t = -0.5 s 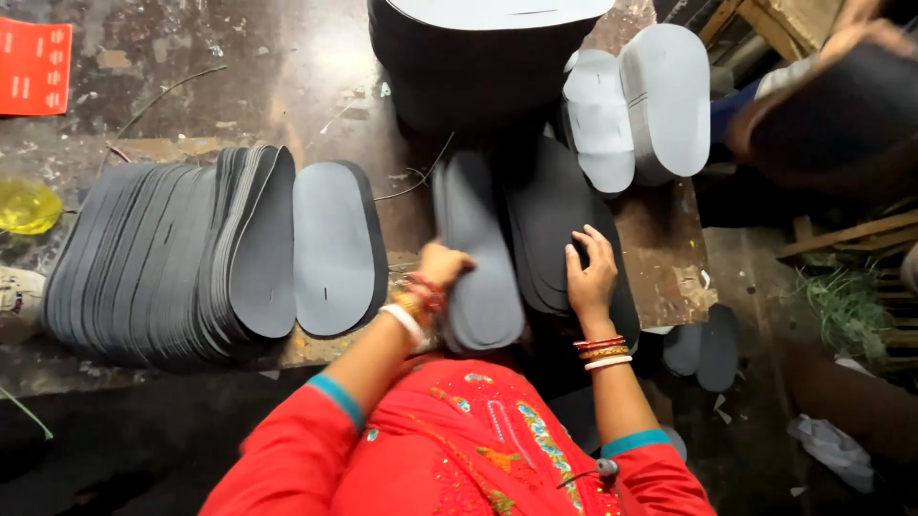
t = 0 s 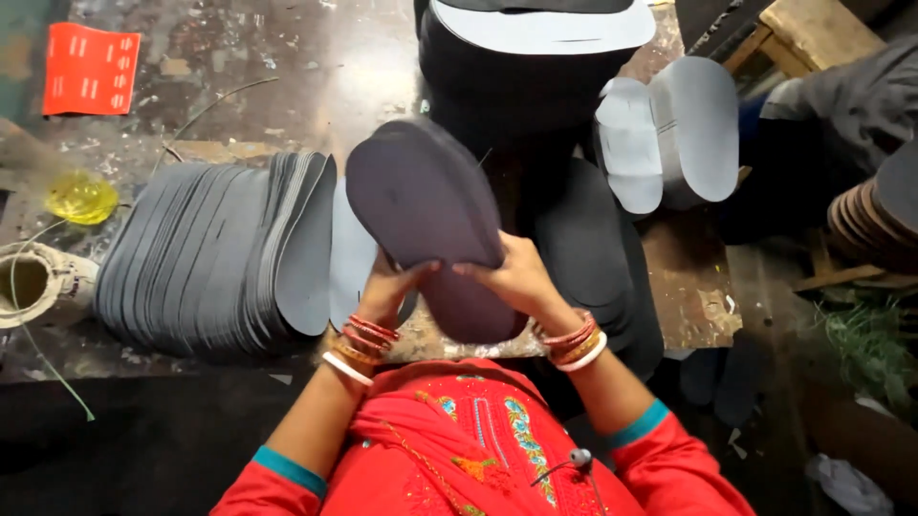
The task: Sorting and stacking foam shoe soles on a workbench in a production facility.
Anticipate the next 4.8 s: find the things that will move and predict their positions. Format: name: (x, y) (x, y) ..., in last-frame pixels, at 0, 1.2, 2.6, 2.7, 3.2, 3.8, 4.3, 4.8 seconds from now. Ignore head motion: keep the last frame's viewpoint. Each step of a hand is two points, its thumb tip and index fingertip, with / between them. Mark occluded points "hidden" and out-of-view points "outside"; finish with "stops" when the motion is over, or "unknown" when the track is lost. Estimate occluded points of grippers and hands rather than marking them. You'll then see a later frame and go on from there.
bunch of grey foam soles: (435, 222) (454, 282) (885, 224) (903, 217) (772, 251) (780, 240) stops
stack of black foam soles: (585, 251) (585, 251) (585, 251) (585, 251) (585, 251) (585, 251) (641, 230) (576, 235)
left hand: (427, 262)/(401, 225) (400, 288)/(401, 253) (815, 201)/(847, 89) (744, 217)/(768, 140) (487, 279)/(489, 274) (580, 251)/(565, 270) (606, 259)/(569, 259) (529, 264)/(510, 254)
right hand: (461, 268)/(465, 237) (525, 307)/(515, 271) (873, 326)/(896, 313) (883, 318)/(891, 312) (803, 320)/(799, 312) (688, 325)/(689, 323) (645, 337)/(663, 338) (600, 320)/(617, 321)

